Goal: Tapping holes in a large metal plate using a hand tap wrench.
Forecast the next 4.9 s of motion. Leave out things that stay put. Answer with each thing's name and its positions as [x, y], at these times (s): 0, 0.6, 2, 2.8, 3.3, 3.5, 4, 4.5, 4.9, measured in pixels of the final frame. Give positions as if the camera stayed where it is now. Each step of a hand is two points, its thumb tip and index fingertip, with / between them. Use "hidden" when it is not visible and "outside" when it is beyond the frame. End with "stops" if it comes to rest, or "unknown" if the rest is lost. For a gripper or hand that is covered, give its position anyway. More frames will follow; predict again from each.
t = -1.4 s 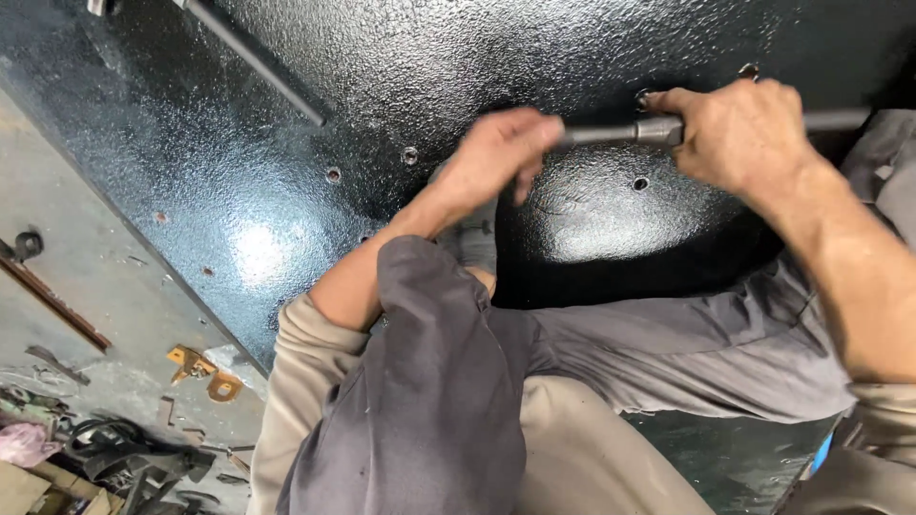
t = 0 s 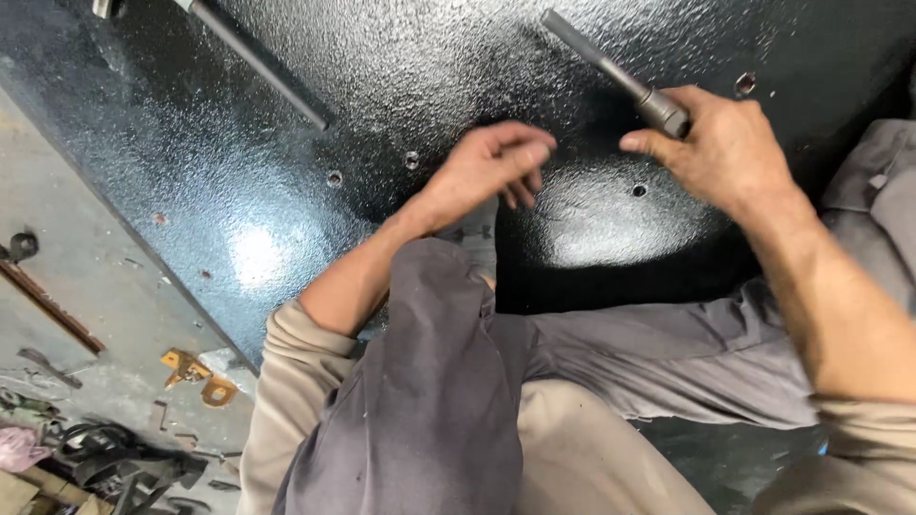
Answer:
dark steel tap wrench with tap: [693, 134] [723, 77] [700, 107] [714, 116] [722, 114] [718, 123] [710, 121] [667, 118] [668, 127]
left hand: [540, 150]/[556, 145] [615, 204]/[608, 217] [523, 116]/[525, 94] [501, 107]/[506, 83] [493, 115]/[496, 93] [503, 113]/[505, 90] [488, 113]/[489, 93] [486, 115]/[485, 96] [447, 107]/[446, 85]
right hand: [623, 151]/[655, 109] [713, 80]/outside [636, 254]/[661, 209] [622, 255]/[642, 216] [884, 48]/[861, 43] [691, 254]/[706, 222] outside [687, 231]/[668, 239] [539, 43]/[501, 56]

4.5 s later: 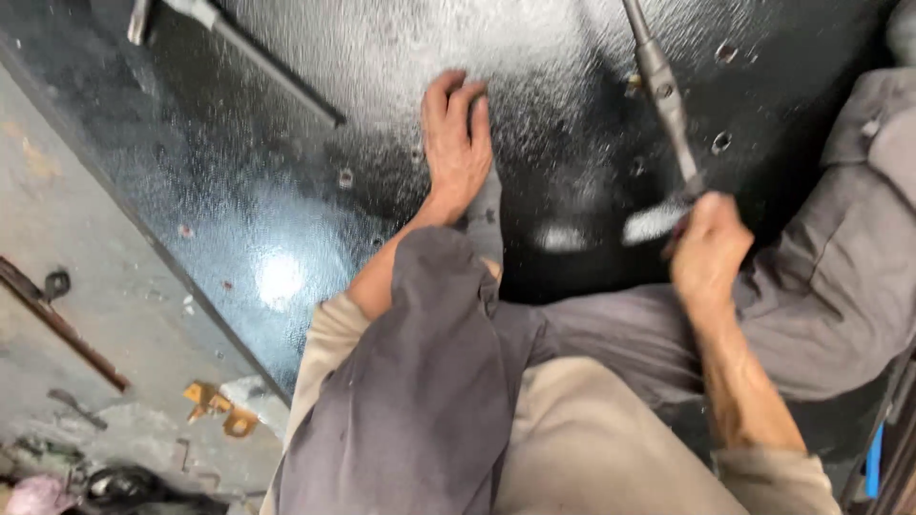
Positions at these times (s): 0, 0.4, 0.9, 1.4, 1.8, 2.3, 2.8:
dark steel tap wrench with tap: [664, 90] [661, 90] [653, 102] [661, 101] [660, 108] [685, 89] [693, 98]
left hand: [482, 102]/[479, 84] [444, 98]/[442, 78] [451, 102]/[450, 79] [461, 99]/[460, 75] [470, 98]/[467, 75] [477, 84]/[477, 63] [488, 91]/[488, 70]
right hand: [698, 201]/[681, 213] [524, 24]/[491, 43] [592, 234]/[584, 242] outside [671, 182]/[683, 174] [576, 201]/[596, 169] [586, 230]/[604, 191]

